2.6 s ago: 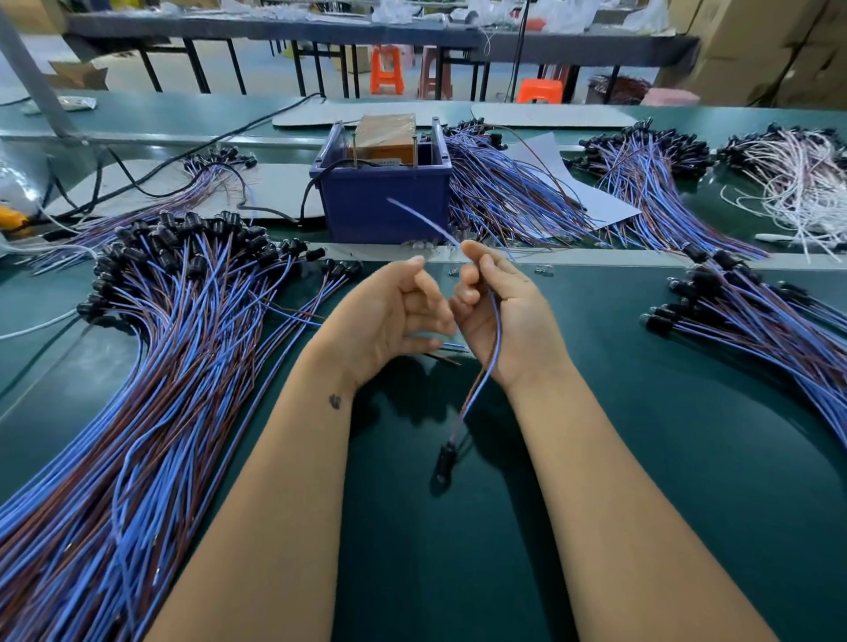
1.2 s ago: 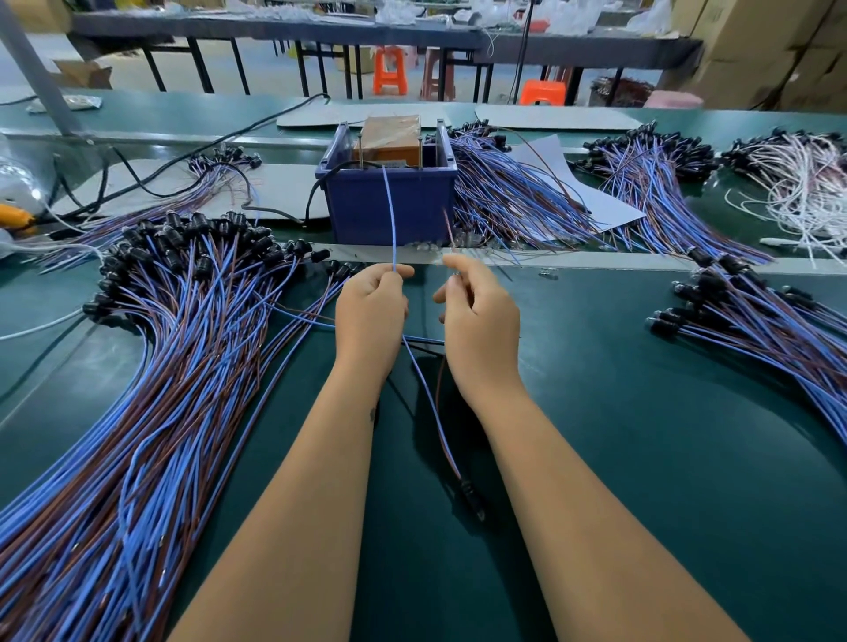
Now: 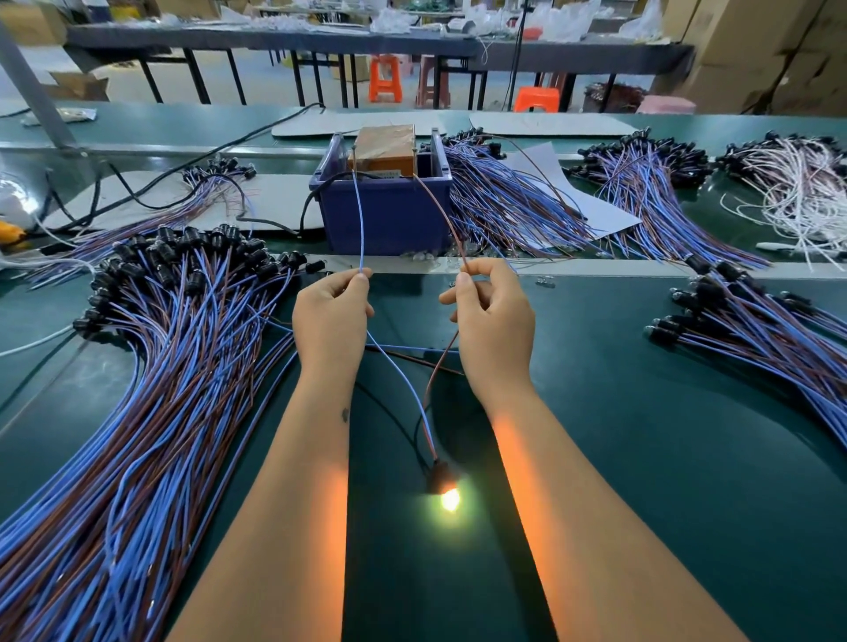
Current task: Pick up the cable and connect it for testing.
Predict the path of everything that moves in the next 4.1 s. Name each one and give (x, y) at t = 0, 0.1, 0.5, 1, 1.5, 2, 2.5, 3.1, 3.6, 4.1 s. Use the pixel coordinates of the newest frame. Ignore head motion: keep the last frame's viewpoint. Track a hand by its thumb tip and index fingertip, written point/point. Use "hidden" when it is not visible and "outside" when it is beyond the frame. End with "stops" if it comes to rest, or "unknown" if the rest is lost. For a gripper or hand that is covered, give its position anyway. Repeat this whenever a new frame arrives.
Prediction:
blue and brown cable with bulb socket: (381, 349) (382, 349) (381, 348) (404, 331) (427, 334) (433, 315) (529, 330) outside hidden hidden
left hand: (358, 273)/(374, 269) (360, 273)/(376, 270) (362, 272)/(378, 274) (387, 269)/(405, 264) (405, 264)/(424, 269) (372, 264)/(374, 274) (514, 328)/(502, 332) outside (611, 364)/(649, 370) (367, 296)/(372, 294)
right hand: (465, 274)/(458, 273) (465, 274)/(459, 272) (467, 273)/(459, 274) (447, 277)/(439, 272) (419, 288)/(406, 281) (399, 295)/(389, 271) (569, 258)/(561, 275) outside/(834, 306) (638, 312)/(654, 266) (393, 339)/(396, 331)

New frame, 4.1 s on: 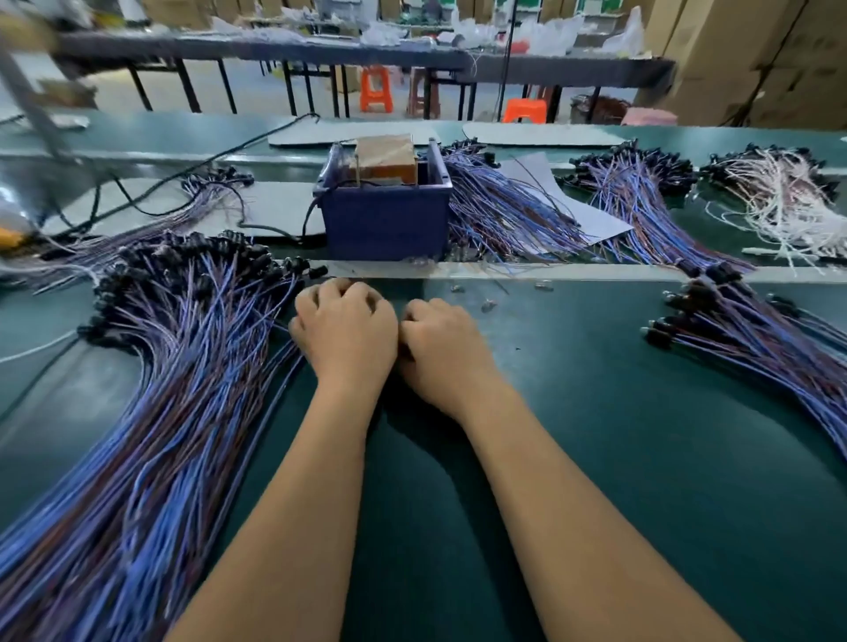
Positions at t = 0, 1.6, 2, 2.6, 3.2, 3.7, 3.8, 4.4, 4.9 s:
blue and brown cable with bulb socket: hidden (527, 290) (523, 327) (514, 341) (425, 323) (420, 329) (426, 334) (455, 348) (458, 346)
left hand: (370, 300)/(374, 298) (519, 328)/(531, 326) (501, 356)/(528, 358) (430, 345)/(431, 403) (381, 266)/(403, 283) (379, 271)/(401, 266) (380, 276)/(404, 270) (428, 304)/(456, 293) (359, 272)/(388, 276)

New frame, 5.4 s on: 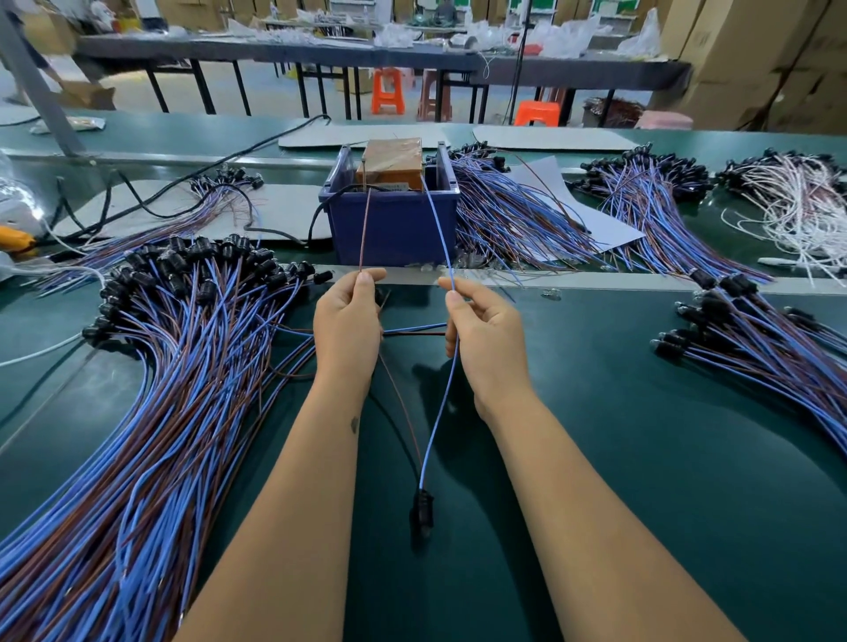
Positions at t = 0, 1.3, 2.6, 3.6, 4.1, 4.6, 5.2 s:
blue and brown cable with bulb socket: (455, 351) (450, 357) (421, 350) (562, 333) outside hidden hidden
left hand: (361, 276)/(389, 274) (352, 273)/(380, 272) (386, 278)/(406, 275) (539, 361)/(546, 368) (801, 522)/outside (674, 415)/(728, 428) (381, 312)/(401, 307)
right hand: (451, 294)/(437, 278) (445, 294)/(432, 279) (417, 317)/(403, 297) (614, 280)/(580, 302) (792, 313)/(798, 341) (763, 311)/(782, 283) (420, 330)/(409, 316)

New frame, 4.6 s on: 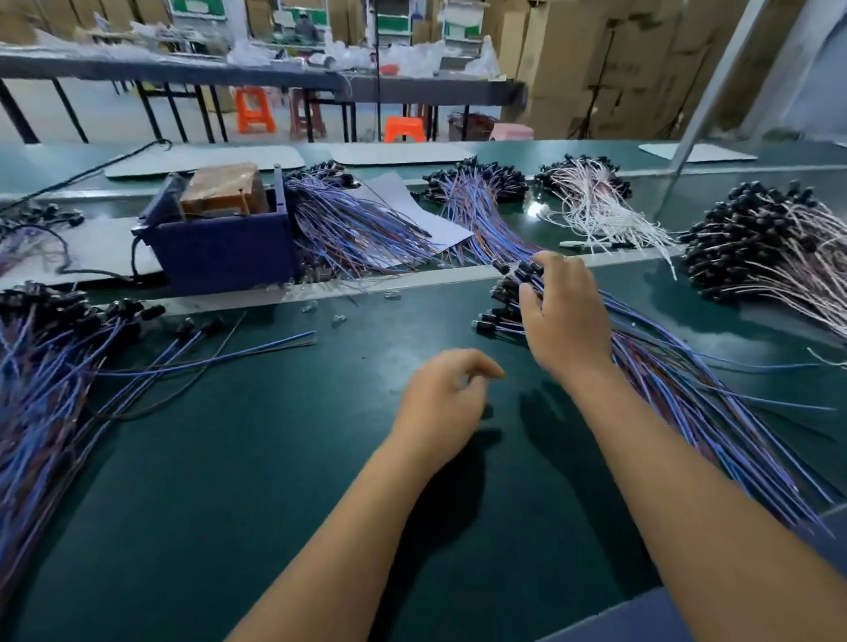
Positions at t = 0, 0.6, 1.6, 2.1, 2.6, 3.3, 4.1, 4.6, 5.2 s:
blue and brown cable with bulb socket: hidden hidden (119, 324) (215, 349) (284, 388) (263, 385) (274, 383) (287, 375) (283, 365)
left hand: (471, 379)/(505, 381) (209, 339)/(229, 330) (137, 325)/(146, 290) (290, 340)/(328, 316) (200, 292)/(232, 301) (240, 320)/(247, 317) (203, 321)/(212, 313) (216, 340)/(220, 317) (190, 322)/(195, 299)
right hand: (527, 285)/(538, 262) (256, 349)/(246, 337) (243, 347)/(234, 347) unknown

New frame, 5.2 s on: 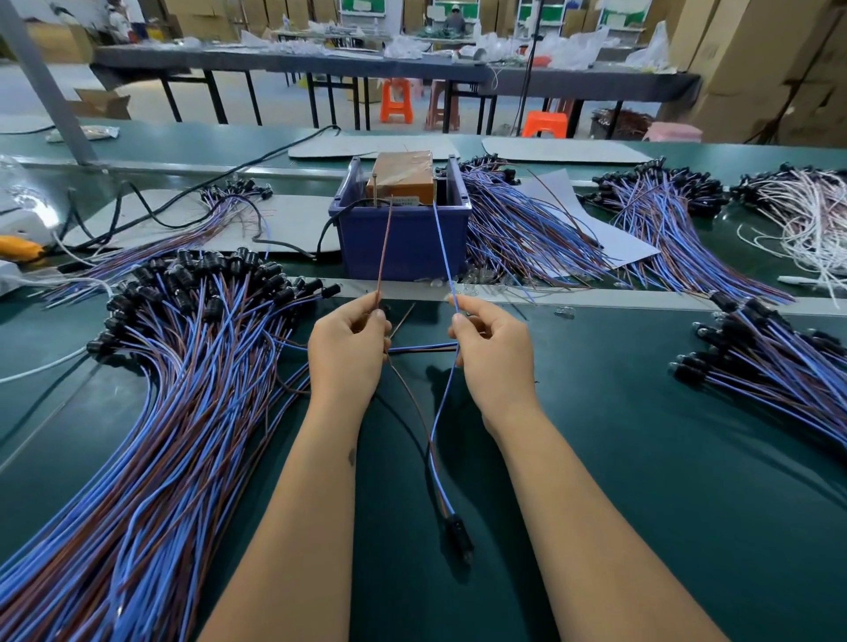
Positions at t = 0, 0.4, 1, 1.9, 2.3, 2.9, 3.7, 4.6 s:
blue and brown cable with bulb socket: (453, 371) (449, 376) (449, 375) (440, 385) (441, 337) (529, 332) outside hidden
left hand: (373, 310)/(381, 287) (368, 310)/(375, 291) (365, 312)/(369, 294) (417, 305)/(432, 313) (379, 297)/(382, 303) (495, 381)/(490, 385) outside (402, 342)/(400, 335)
right hand: (458, 315)/(449, 293) (459, 316)/(451, 294) (462, 316)/(451, 294) (437, 328)/(416, 308) (409, 326)/(400, 299) (597, 287)/(572, 298) outside (441, 334)/(432, 323)

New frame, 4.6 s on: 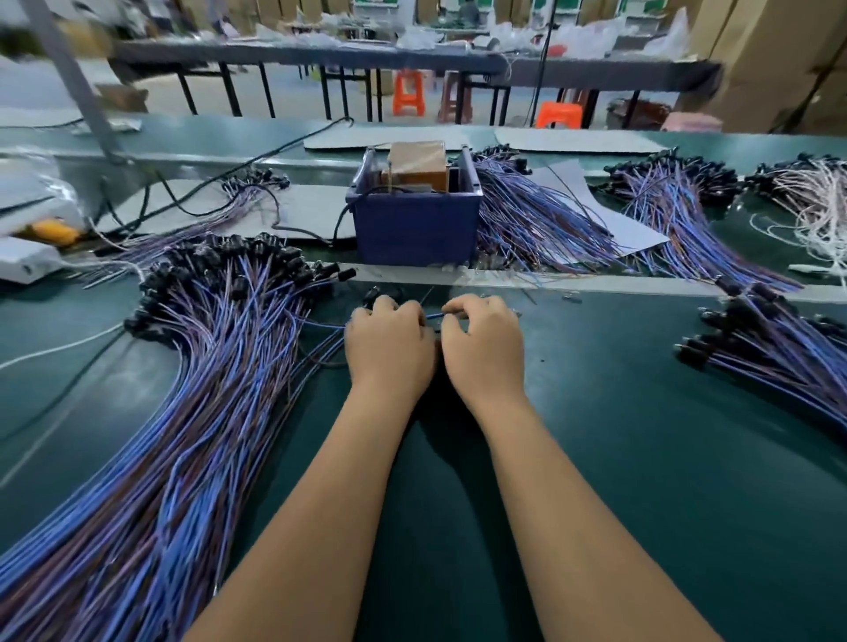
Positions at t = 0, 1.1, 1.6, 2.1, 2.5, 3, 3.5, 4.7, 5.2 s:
blue and brown cable with bulb socket: hidden (325, 331) (344, 317) (396, 287) (528, 332) (493, 370) (457, 361) (405, 385) (402, 377)
left hand: (415, 323)/(413, 317) (360, 314)/(364, 300) (342, 294)/(337, 292) (434, 248)/(463, 238) (502, 319)/(518, 387) (443, 287)/(469, 311) (437, 293)/(461, 293) (375, 303)/(402, 289) (375, 297)/(385, 272)
right hand: (452, 315)/(444, 304) (406, 344)/(411, 343) (403, 341)/(415, 339) (453, 284)/(425, 305) (537, 279)/(499, 277) (495, 265)/(466, 304) (442, 296)/(417, 307) (482, 295)/(471, 294) (479, 293)/(471, 290)

